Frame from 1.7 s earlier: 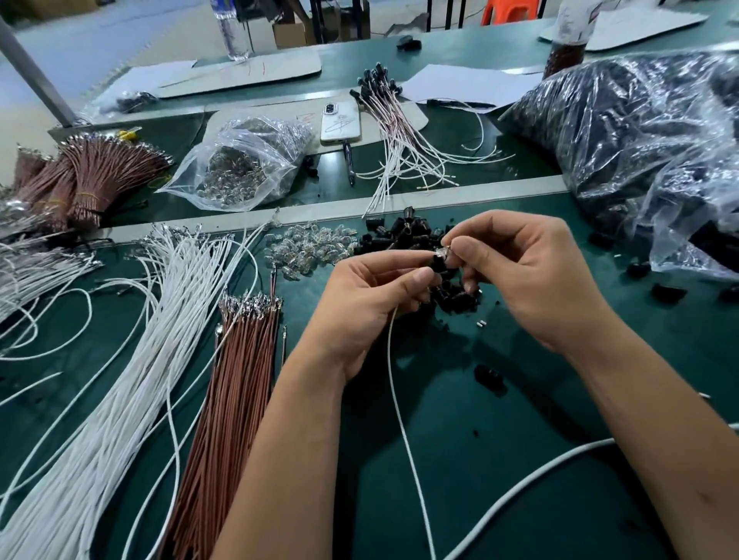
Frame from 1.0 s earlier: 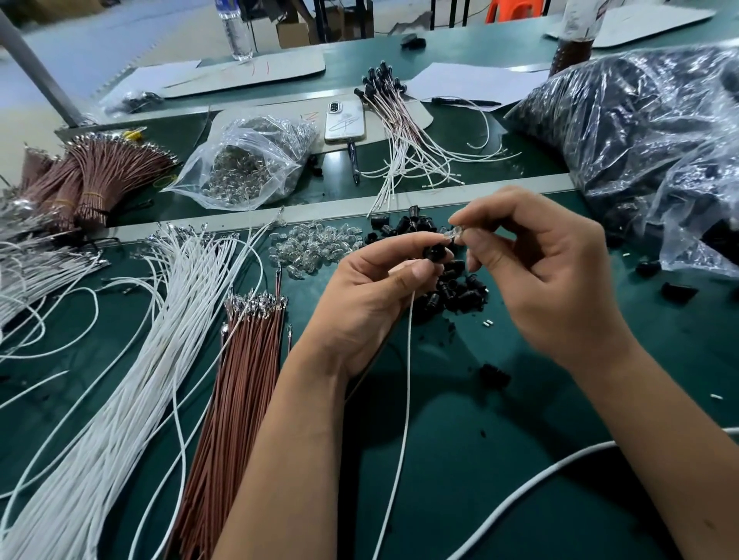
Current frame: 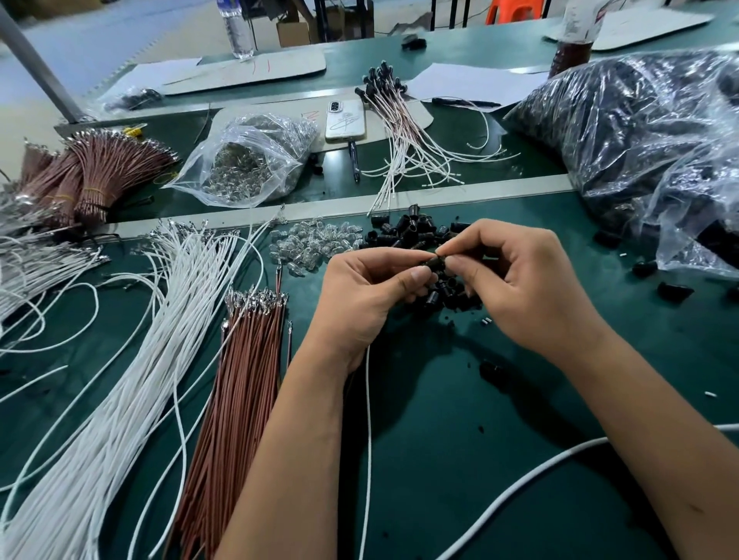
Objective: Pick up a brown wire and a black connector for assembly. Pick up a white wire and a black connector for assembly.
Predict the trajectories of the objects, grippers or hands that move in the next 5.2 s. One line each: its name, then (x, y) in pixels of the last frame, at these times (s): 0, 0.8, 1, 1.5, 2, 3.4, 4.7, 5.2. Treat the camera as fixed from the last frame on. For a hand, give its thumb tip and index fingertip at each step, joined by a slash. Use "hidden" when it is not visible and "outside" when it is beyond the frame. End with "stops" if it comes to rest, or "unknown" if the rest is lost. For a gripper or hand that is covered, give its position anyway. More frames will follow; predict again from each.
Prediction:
black connector with attached white and brown wires: (435, 264) (437, 275) (435, 262) (431, 250) (435, 253) (404, 66) hidden hidden
black connector: (493, 373) (493, 373) (493, 373) (493, 373) (493, 373) (493, 373) (493, 373) (500, 387)
left hand: (425, 275)/(431, 260) (431, 283)/(434, 270) (429, 272)/(434, 257) (421, 262)/(424, 251) (430, 265)/(429, 255) (463, 126)/(465, 151) (421, 204)/(422, 231) (390, 248)/(392, 247)
right hand: (448, 261)/(441, 260) (445, 272)/(442, 275) (442, 258)/(436, 255) (444, 252)/(430, 229) (447, 256)/(433, 234) (401, 68)/(402, 79) (456, 226)/(451, 225) (492, 384)/(486, 349)

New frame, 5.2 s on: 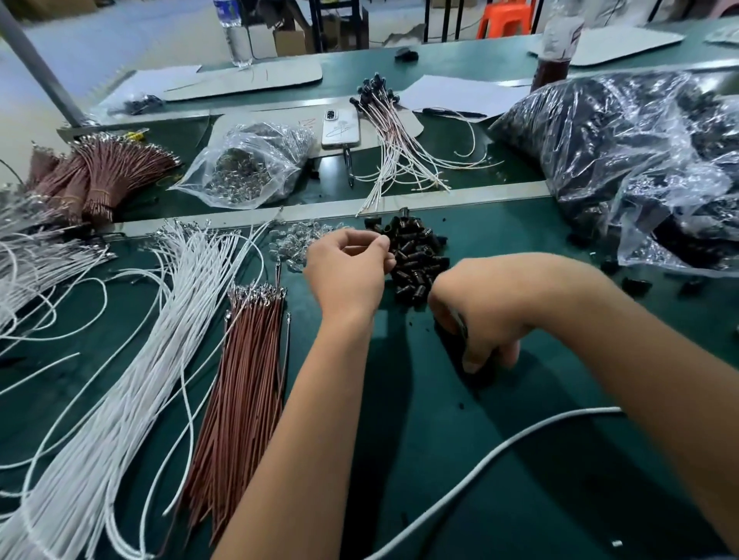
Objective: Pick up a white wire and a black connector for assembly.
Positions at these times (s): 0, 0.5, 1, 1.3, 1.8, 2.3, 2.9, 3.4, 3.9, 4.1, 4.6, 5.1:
black connector: hidden hidden hidden hidden hidden hidden hidden hidden hidden hidden (411, 239) (383, 230)
brown wire: hidden hidden hidden hidden (431, 226) (421, 218) (480, 212) (488, 210) (488, 211) (481, 214) (413, 257) (353, 190)
left hand: (382, 245)/(383, 245) (384, 224)/(386, 226) (212, 231)/(205, 229) (213, 235)/(205, 233) (429, 269)/(428, 267) (412, 254)/(414, 256) (397, 267)/(387, 241) (395, 259)/(381, 237) (398, 260)/(385, 237) (405, 263)/(392, 242) (423, 255)/(405, 235) (396, 239)/(382, 228)
right hand: (473, 367)/(468, 337) (417, 234)/(426, 231) (282, 312)/(289, 314) (295, 310)/(302, 310) (445, 172)/(444, 171) (413, 245)/(408, 241) (455, 217)/(462, 211) (466, 212)/(474, 207) (459, 215)/(467, 209) (442, 223)/(451, 218) (418, 230)/(416, 236) (394, 268)/(401, 280)

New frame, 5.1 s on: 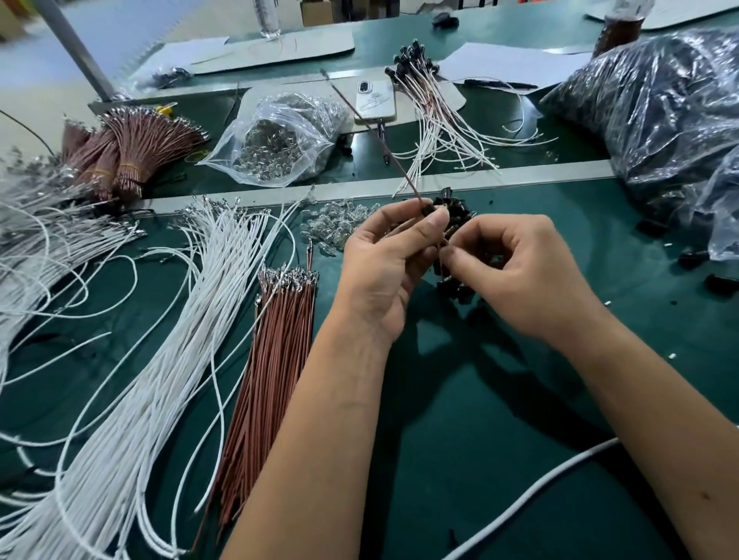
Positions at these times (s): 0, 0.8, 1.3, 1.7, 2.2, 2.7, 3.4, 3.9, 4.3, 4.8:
black connector: (431, 211) (305, 177) (213, 190) (382, 199) (440, 211) (441, 213) (441, 217) (451, 218) (455, 235) (463, 237)
brown wire: (398, 165) (369, 302) (306, 302) (359, 309) (412, 327) (417, 327) (425, 343) (424, 341) (421, 354) (423, 350)
white wire: hidden hidden hidden (408, 202) (502, 164) (510, 164) (449, 157) (460, 162) (570, 108) (574, 109)
left hand: (445, 222)/(430, 209) (316, 178)/(312, 176) (225, 186)/(215, 188) (390, 214)/(378, 203) (451, 228)/(439, 217) (473, 274)/(463, 256) (458, 231)/(442, 217) (464, 233)/(448, 219) (464, 251)/(455, 230) (471, 249)/(459, 235)
right hand: (441, 255)/(448, 269) (386, 302)/(407, 325) (288, 236)/(300, 237) (437, 98)/(435, 107) (534, 107)/(536, 108) (536, 89)/(538, 95) (444, 252)/(441, 266) (458, 250)/(463, 255) (511, 190)/(521, 203) (495, 197)/(502, 205)

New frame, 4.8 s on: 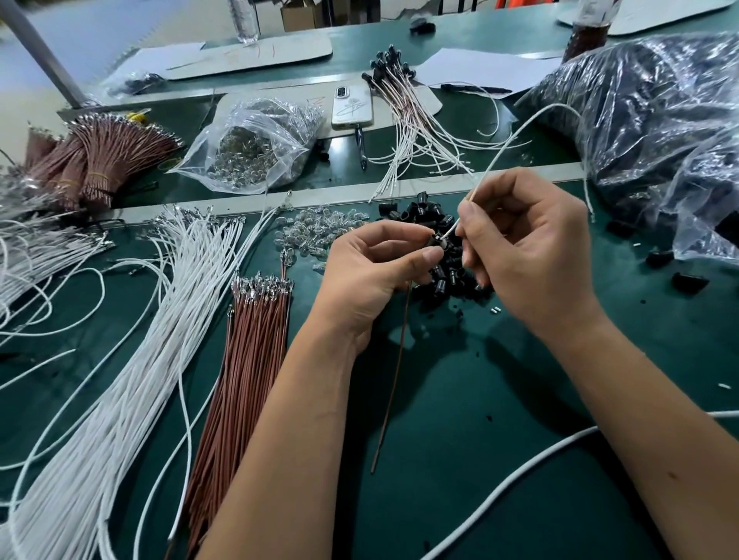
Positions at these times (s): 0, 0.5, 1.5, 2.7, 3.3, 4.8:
black connector: (435, 244) (444, 244) (443, 249) (451, 242) (449, 237) (469, 248)
brown wire: (398, 358) (431, 371) (416, 370) (394, 357) (385, 343) (440, 380)
white wire: (537, 115) (529, 130) (502, 152) (502, 165) (513, 157) (489, 158)
left hand: (443, 255)/(431, 241) (432, 253)/(443, 240) (435, 256)/(435, 242) (441, 244)/(446, 244) (442, 250)/(438, 243) (470, 270)/(465, 250)
right hand: (465, 202)/(472, 210) (477, 195)/(485, 202) (462, 214)/(475, 218) (462, 213)/(467, 230) (463, 207)/(475, 228) (468, 205)/(462, 214)

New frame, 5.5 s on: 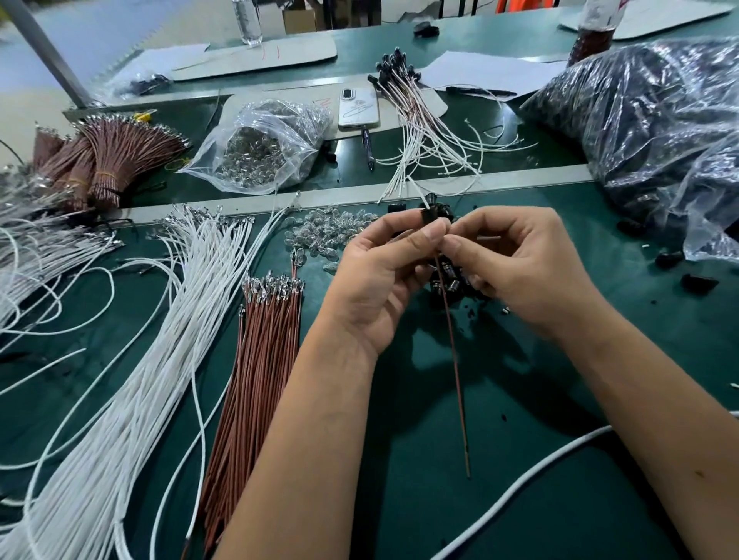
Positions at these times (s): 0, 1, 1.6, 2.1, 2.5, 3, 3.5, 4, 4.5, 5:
black connector: (430, 217) (437, 208) (440, 204) (440, 211) (443, 217) (447, 216) (441, 215) (451, 213) stops
brown wire: (454, 349) (418, 360) (423, 343) (424, 351) (430, 357) (430, 358) (420, 347) (423, 346) (420, 344) (416, 320)
white wire: (411, 181) (439, 257) (460, 331) (456, 378) (427, 392) (424, 393) (410, 387) (433, 387) (413, 390) (394, 395)
left hand: (444, 236)/(428, 220) (447, 229)/(433, 210) (448, 227)/(437, 208) (452, 235)/(434, 215) (456, 240)/(438, 216) (459, 240)/(443, 215) (454, 236)/(440, 214) (459, 238)/(451, 216) (471, 239)/(455, 210) (463, 242)/(452, 215)
right hand: (440, 240)/(444, 244) (438, 322)/(449, 344) (447, 342)/(452, 369) (441, 328)/(441, 348) (446, 273)/(438, 279) (442, 288)/(447, 288) (449, 254)/(440, 261) (447, 257)/(444, 254) (450, 247)/(452, 247) (459, 224)/(457, 220)

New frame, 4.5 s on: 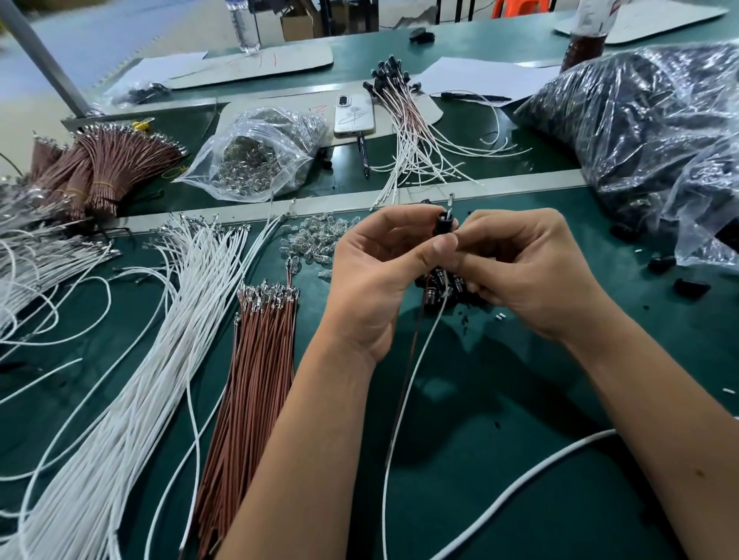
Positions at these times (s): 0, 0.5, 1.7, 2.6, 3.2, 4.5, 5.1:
black connector: (445, 225) (445, 224) (403, 196) (443, 233) (448, 228) stops
brown wire: (412, 352) (408, 328) (427, 338) (434, 363) (429, 347) (420, 341) (418, 335)
white wire: (405, 398) (388, 403) (528, 367) (515, 383) (499, 378) (487, 384) (476, 384)
left hand: (461, 248)/(445, 219) (454, 250)/(442, 223) (417, 216)/(404, 206) (458, 258)/(436, 236) (461, 255)/(445, 233) (456, 254)/(443, 229) (460, 253)/(452, 224)
right hand: (441, 255)/(444, 255) (451, 233)/(448, 228) (453, 249)/(443, 268) (456, 260)/(454, 245) (451, 250)/(447, 224) (443, 239)/(444, 219) (442, 241)/(442, 226)

